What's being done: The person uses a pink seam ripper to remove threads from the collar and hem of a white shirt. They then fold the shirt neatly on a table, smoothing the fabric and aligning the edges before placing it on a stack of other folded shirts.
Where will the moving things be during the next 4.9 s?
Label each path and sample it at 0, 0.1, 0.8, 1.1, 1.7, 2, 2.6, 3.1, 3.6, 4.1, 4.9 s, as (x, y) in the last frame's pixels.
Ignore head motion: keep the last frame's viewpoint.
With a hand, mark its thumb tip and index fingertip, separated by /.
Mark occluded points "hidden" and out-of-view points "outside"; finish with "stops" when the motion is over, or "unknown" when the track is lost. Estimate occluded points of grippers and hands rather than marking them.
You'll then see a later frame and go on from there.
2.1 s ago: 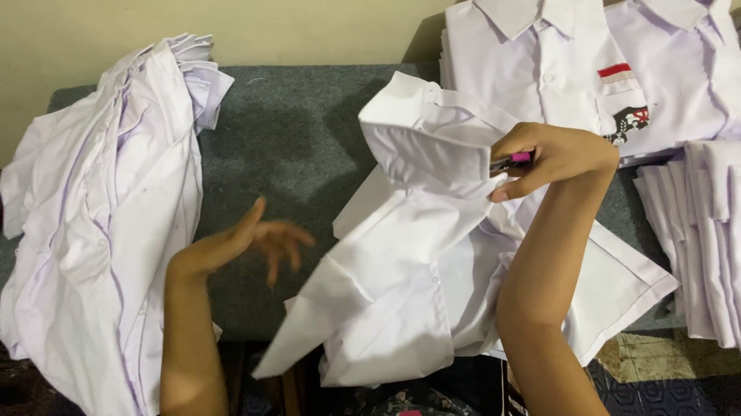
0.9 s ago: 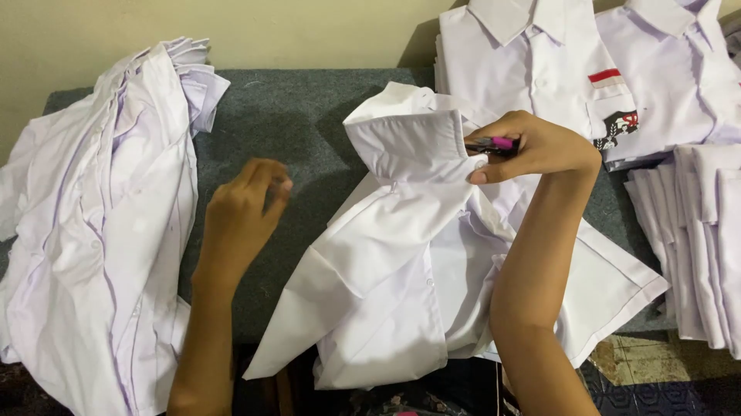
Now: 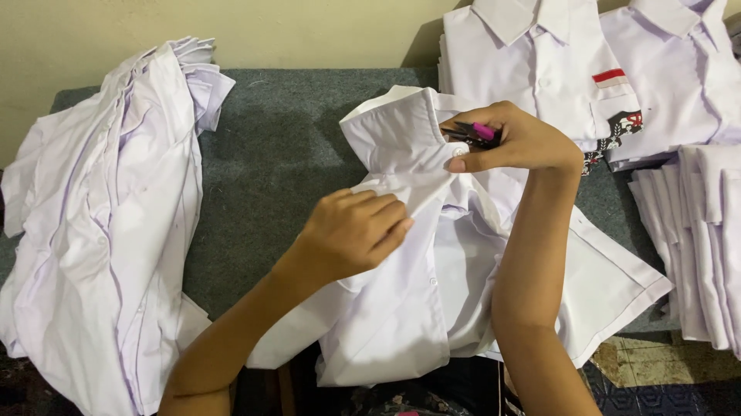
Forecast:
white short-sleeved shirt with badge: (442, 248) (442, 249) (433, 245) (419, 239) (415, 242) (424, 239) (393, 244) (379, 246) (378, 239) (380, 254) (369, 261)
pink and black seam ripper: (479, 133) (478, 129) (466, 130) (464, 127) (558, 171) (605, 239) (482, 354) (376, 392) (552, 223) (601, 238) (601, 238)
left hand: (409, 219)/(393, 229) (381, 210)/(365, 226) (339, 230)/(332, 223) (255, 198)/(248, 186) (292, 213)/(279, 198) (307, 197)/(301, 179) (302, 132)/(296, 110) (387, 257)/(382, 251) (361, 245)/(375, 243) (388, 291)/(398, 294) (338, 337)/(337, 346)
right hand: (450, 164)/(446, 154) (447, 158)/(443, 149) (453, 155)/(439, 134) (458, 131)/(444, 113) (544, 169)/(556, 170) (580, 231)/(602, 248) (459, 350)/(453, 325) (370, 370)/(363, 356) (539, 219)/(560, 213) (519, 206)/(525, 195) (508, 214)/(518, 210)

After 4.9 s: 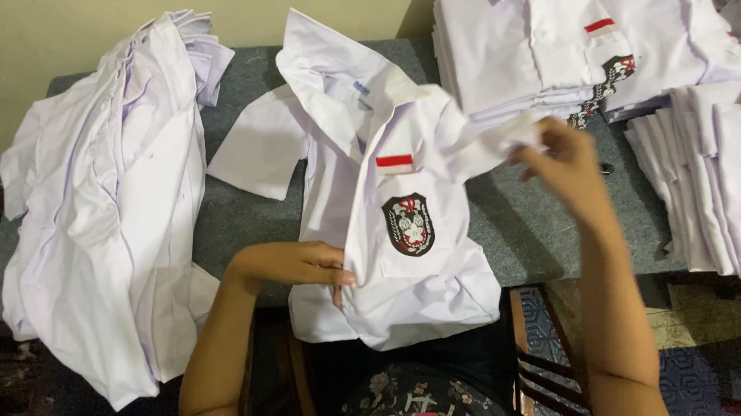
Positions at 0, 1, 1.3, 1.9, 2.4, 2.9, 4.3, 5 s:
white short-sleeved shirt with badge: (376, 214) (382, 206) (380, 205) (398, 190) (390, 214) (395, 213) (364, 162) (362, 185)
left hand: (351, 282)/(351, 295) (242, 171)/(216, 167) (251, 174)/(234, 165) (160, 151)/(152, 144) (244, 184)/(241, 167) (236, 184)/(227, 162) (220, 204)/(220, 191) (225, 241)/(198, 231)
right hand: (507, 158)/(517, 153) (496, 157)/(509, 160) (529, 133)/(541, 135) (624, 88)/(629, 93) (530, 189)/(546, 198) (478, 213)/(499, 218) unknown

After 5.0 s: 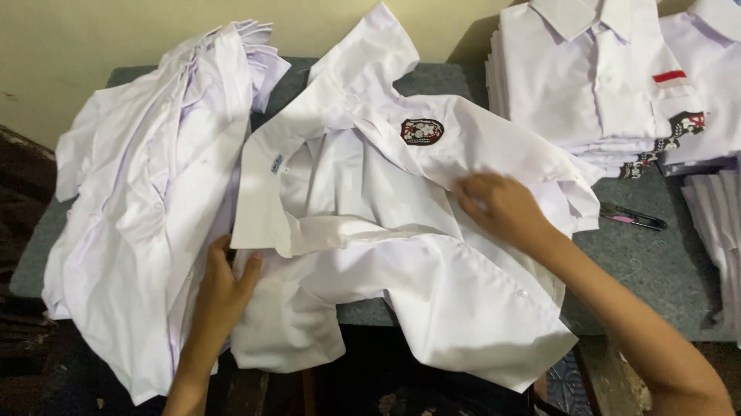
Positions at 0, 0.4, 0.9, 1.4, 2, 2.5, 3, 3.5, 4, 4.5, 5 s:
white short-sleeved shirt with badge: (399, 214) (412, 222) (417, 221) (429, 209) (436, 211) (436, 204) (431, 199) (430, 210) (432, 210) (445, 210) (442, 205)
left hand: (260, 255)/(234, 240) (277, 231)/(256, 209) (274, 235)/(256, 235) (271, 233)/(254, 213) (250, 195)/(256, 185) (293, 180)/(256, 148) (264, 245)/(252, 266) (266, 265)/(245, 256) (266, 283)/(240, 265) (329, 153)/(335, 148) (329, 84)/(306, 88)
right hand: (458, 195)/(466, 195) (550, 313)/(563, 310) (585, 279)/(592, 269) (629, 180)/(649, 182) (674, 217)/(696, 251) (660, 183)/(653, 181) (645, 289)/(646, 298) (632, 328)/(638, 329) (630, 351)/(657, 362) (637, 192)/(636, 203) (621, 145)/(620, 154)

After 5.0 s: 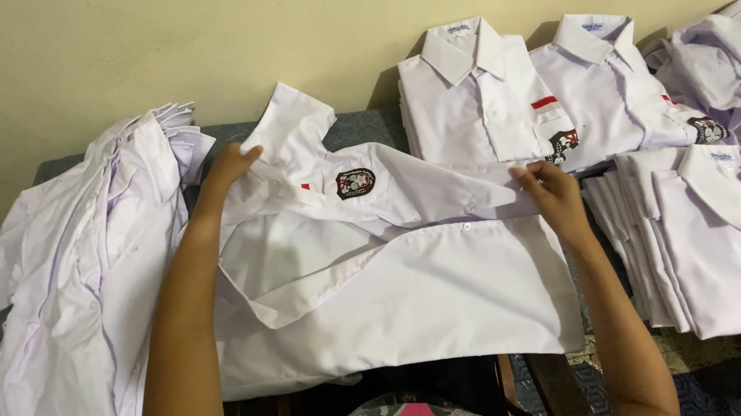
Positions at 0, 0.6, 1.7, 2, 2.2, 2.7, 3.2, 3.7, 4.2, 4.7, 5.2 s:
left hand: (260, 146)/(240, 151) (237, 128)/(238, 134) (245, 205)/(229, 162) (202, 226)/(209, 210) (201, 329)/(230, 269) (180, 244)/(171, 256) (206, 244)/(196, 236) (324, 279)/(332, 253) (359, 311)/(367, 288) (362, 288)/(358, 299) (390, 375)/(381, 371)
right hand: (514, 170)/(517, 177) (528, 77)/(539, 64) (492, 170)/(490, 165) (491, 229)/(481, 221) (515, 234)/(510, 213) (541, 214)/(554, 215) (537, 211)/(543, 200) (405, 313)/(390, 283) (525, 294)/(531, 263) (568, 333)/(587, 341) (584, 329)/(586, 329)

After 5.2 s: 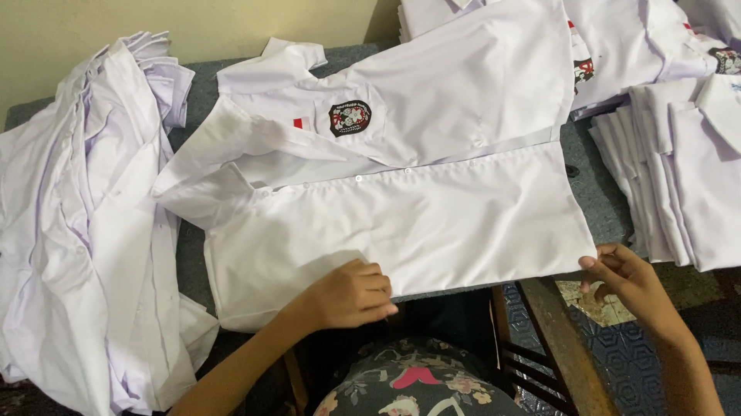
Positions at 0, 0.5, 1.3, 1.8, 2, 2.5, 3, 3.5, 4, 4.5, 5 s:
left hand: (391, 309)/(381, 306) (290, 246)/(290, 216) (209, 256)/(211, 271) (207, 267)/(197, 271) (222, 257)/(216, 250) (282, 228)/(275, 192) (348, 237)/(350, 204) (341, 230)/(337, 198) (269, 253)/(273, 225) (218, 276)/(206, 294) (213, 287)/(190, 314)
right hand: (583, 264)/(584, 265) (575, 263)/(584, 261) (577, 234)/(584, 255) (584, 240)/(596, 233) (584, 233)/(587, 219) (479, 208)/(482, 182) (443, 230)/(434, 200) (488, 209)/(488, 178) (559, 207)/(565, 179) (560, 227)/(581, 233) (558, 238)/(580, 223)

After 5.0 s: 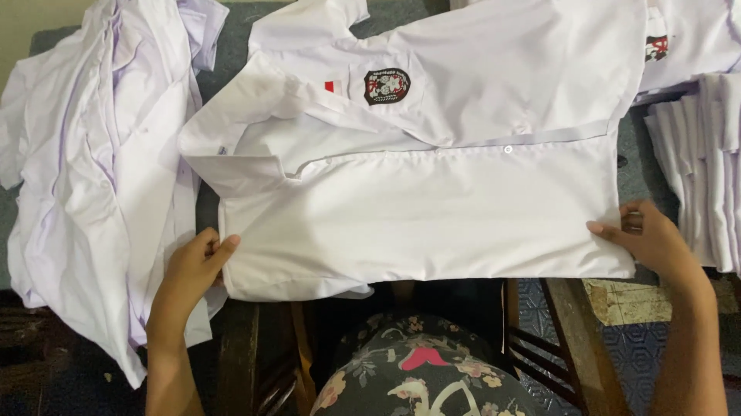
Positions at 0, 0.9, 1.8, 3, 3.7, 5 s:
left hand: (235, 238)/(211, 262) (469, 178)/(476, 164) (505, 152)/(502, 152) (516, 167)/(508, 161) (491, 116)/(498, 114) (476, 97)/(503, 73)
right hand: (594, 229)/(619, 217) (536, 152)/(536, 135) (526, 139)/(528, 138) (565, 148)/(567, 134) (527, 133)/(517, 141) (591, 122)/(587, 130)

